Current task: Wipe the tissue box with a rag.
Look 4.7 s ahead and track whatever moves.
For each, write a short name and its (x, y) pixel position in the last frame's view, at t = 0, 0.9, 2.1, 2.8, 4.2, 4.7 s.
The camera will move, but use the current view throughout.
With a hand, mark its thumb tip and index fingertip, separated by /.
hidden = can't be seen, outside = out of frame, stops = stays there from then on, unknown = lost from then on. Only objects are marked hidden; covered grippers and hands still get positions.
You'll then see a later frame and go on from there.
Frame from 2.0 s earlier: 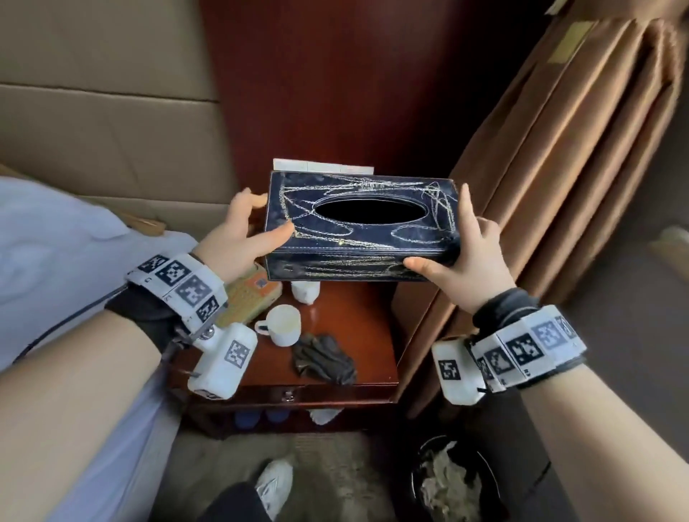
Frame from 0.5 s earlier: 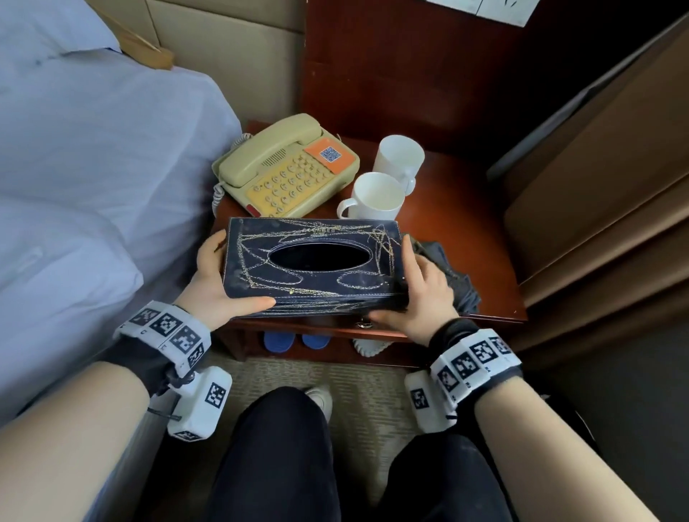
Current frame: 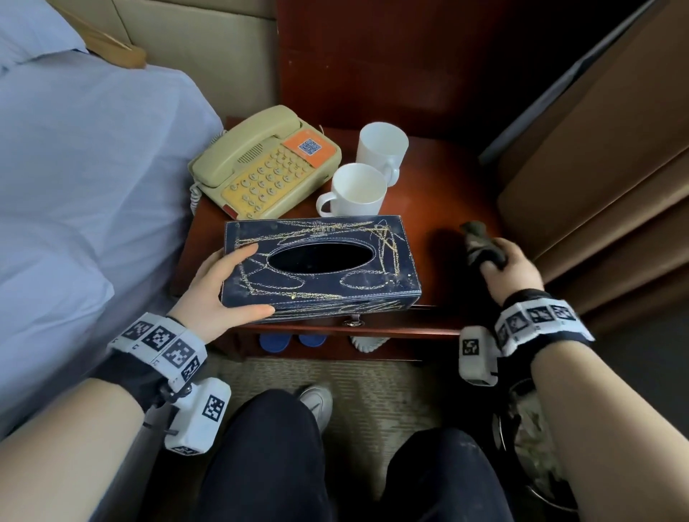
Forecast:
dark blue tissue box: (321, 266) (383, 269) (379, 270) (381, 268) (375, 267) (369, 266)
dark gray rag: (480, 250) (507, 234) (448, 265) (460, 259) (431, 224) (426, 219)
left hand: (268, 309)/(260, 244) (382, 306)/(377, 242) (388, 300)/(386, 253) (389, 300)/(390, 259) (367, 303)/(349, 226) (356, 302)/(319, 225)
right hand: (482, 261)/(488, 236) (510, 249)/(515, 213) (460, 290)/(427, 268) (485, 253)/(460, 226) (443, 244)/(421, 221) (438, 226)/(417, 208)

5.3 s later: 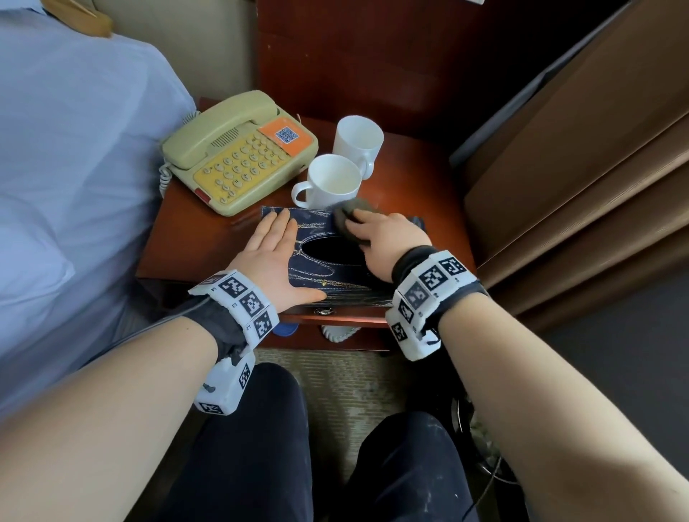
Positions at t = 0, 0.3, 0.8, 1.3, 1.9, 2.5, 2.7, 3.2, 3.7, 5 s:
dark gray rag: (352, 215) (379, 219) (356, 215) (327, 217) (357, 219) (408, 284) (423, 258) (378, 262) (343, 267) (303, 224)
left hand: (328, 289)/(294, 212) (328, 289)/(294, 212) (329, 289)/(295, 212) (330, 289)/(294, 213) (329, 291)/(294, 214) (328, 290)/(295, 214) (328, 290)/(295, 215) (327, 290)/(292, 214) (290, 302)/(289, 218) (280, 302)/(259, 245)
right hand: (367, 247)/(338, 223) (398, 247)/(373, 228) (374, 247)/(347, 219) (346, 248)/(321, 220) (373, 238)/(356, 218) (430, 307)/(395, 290) (433, 275)/(418, 245) (375, 299)/(352, 259) (352, 310)/(323, 269) (318, 260)/(288, 233)

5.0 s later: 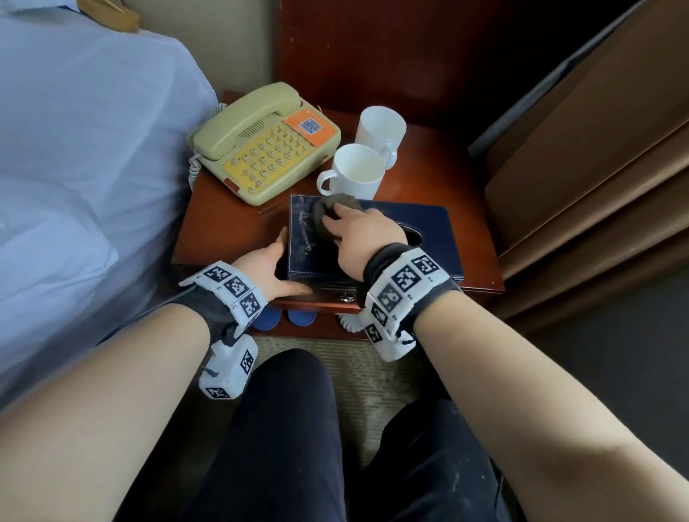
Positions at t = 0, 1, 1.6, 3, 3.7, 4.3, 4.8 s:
dark blue tissue box: (371, 245) (340, 262) (362, 241) (401, 255) (422, 223) (418, 223) (412, 221)
dark gray rag: (332, 212) (301, 216) (385, 216) (500, 278) (537, 228) (516, 225) (483, 215)
left hand: (309, 288)/(286, 233) (309, 287)/(289, 235) (308, 286)/(287, 230) (342, 255)/(314, 191) (405, 237)/(398, 174) (406, 228)/(398, 172) (407, 226)/(398, 171)
right hand: (346, 247)/(316, 221) (319, 229)/(294, 224) (398, 217)/(380, 211) (501, 277)/(487, 257) (551, 217)/(561, 193) (545, 243)/(520, 213) (513, 239)/(485, 195)

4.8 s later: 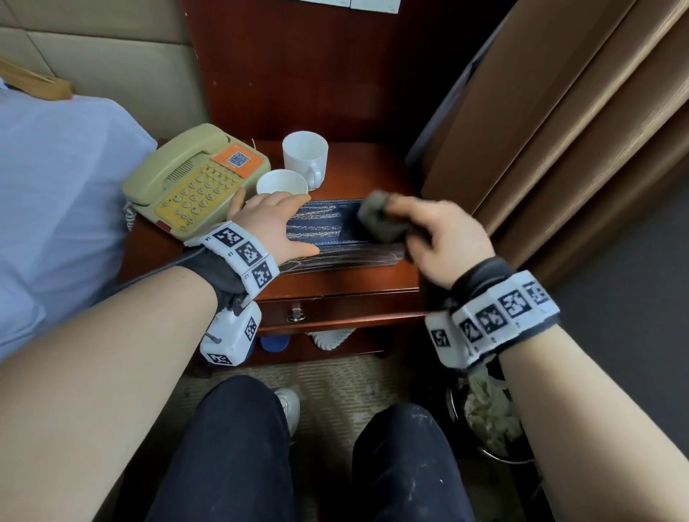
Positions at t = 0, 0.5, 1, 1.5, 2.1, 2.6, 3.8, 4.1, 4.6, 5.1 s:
dark blue tissue box: (328, 234) (326, 233) (321, 231) (324, 233) (328, 233) (320, 235) (319, 236) (316, 239) (310, 240) (316, 237)
dark gray rag: (384, 219) (362, 222) (381, 223) (386, 216) (403, 222) (355, 226) (278, 216) (267, 214) (310, 216) (396, 206)
left hand: (321, 240)/(309, 189) (321, 239)/(309, 187) (321, 242)/(310, 189) (318, 242)/(309, 188) (312, 245)/(306, 185) (271, 255)/(256, 192) (266, 261)/(244, 215) (262, 263)/(246, 218) (259, 261)/(246, 215) (261, 262)/(244, 213)
right hand: (413, 237)/(385, 200) (380, 246)/(359, 215) (401, 206)/(390, 182) (404, 208)/(384, 181) (422, 210)/(406, 184) (367, 221)/(341, 201) (292, 227)/(257, 208) (278, 204)/(249, 182) (320, 210)/(295, 190) (409, 204)/(393, 182)

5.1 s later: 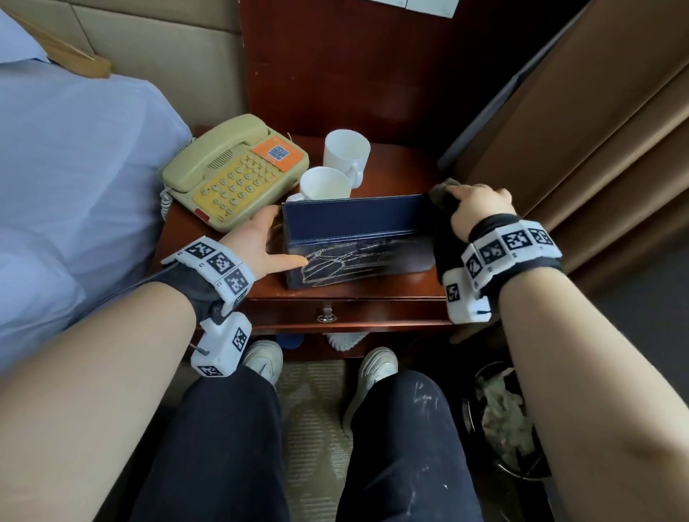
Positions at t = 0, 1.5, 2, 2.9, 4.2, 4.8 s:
dark blue tissue box: (363, 239) (379, 229) (394, 235) (394, 238) (384, 248) (381, 238)
dark gray rag: (444, 213) (493, 209) (466, 186) (446, 163) (394, 186) (448, 201)
left hand: (310, 260)/(288, 208) (412, 210)/(379, 160) (430, 200)/(405, 126) (426, 200)/(385, 129) (375, 208)/(335, 118) (371, 200)/(334, 114)
right hand: (460, 213)/(441, 189) (519, 173)/(491, 139) (491, 157)/(432, 140) (480, 156)/(425, 124) (410, 177)/(355, 168) (463, 160)/(402, 167)

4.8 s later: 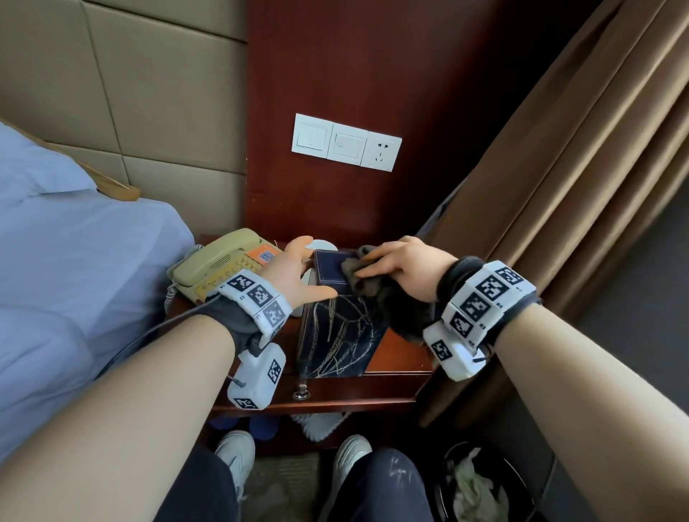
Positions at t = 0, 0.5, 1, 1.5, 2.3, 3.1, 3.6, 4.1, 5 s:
dark blue tissue box: (341, 317) (359, 310) (339, 341) (332, 339) (330, 342) (311, 344) (309, 347) (315, 342) (300, 347)
dark gray rag: (382, 291) (415, 295) (432, 333) (394, 329) (377, 311) (340, 325) (317, 329) (328, 325) (282, 314)
left hand: (333, 291)/(309, 237) (333, 332)/(321, 291) (344, 346)/(338, 302) (346, 342)/(340, 298) (346, 343)/(340, 297) (298, 346)/(291, 299) (297, 347)/(291, 302) (279, 352)/(265, 298) (274, 355)/(243, 294)
right hand: (388, 266)/(351, 270) (431, 274)/(392, 262) (442, 319)/(423, 297) (402, 333)/(379, 322) (389, 306)/(369, 287) (353, 336)/(324, 318) (331, 341)/(301, 324) (336, 319)/(319, 296) (294, 304)/(265, 293)

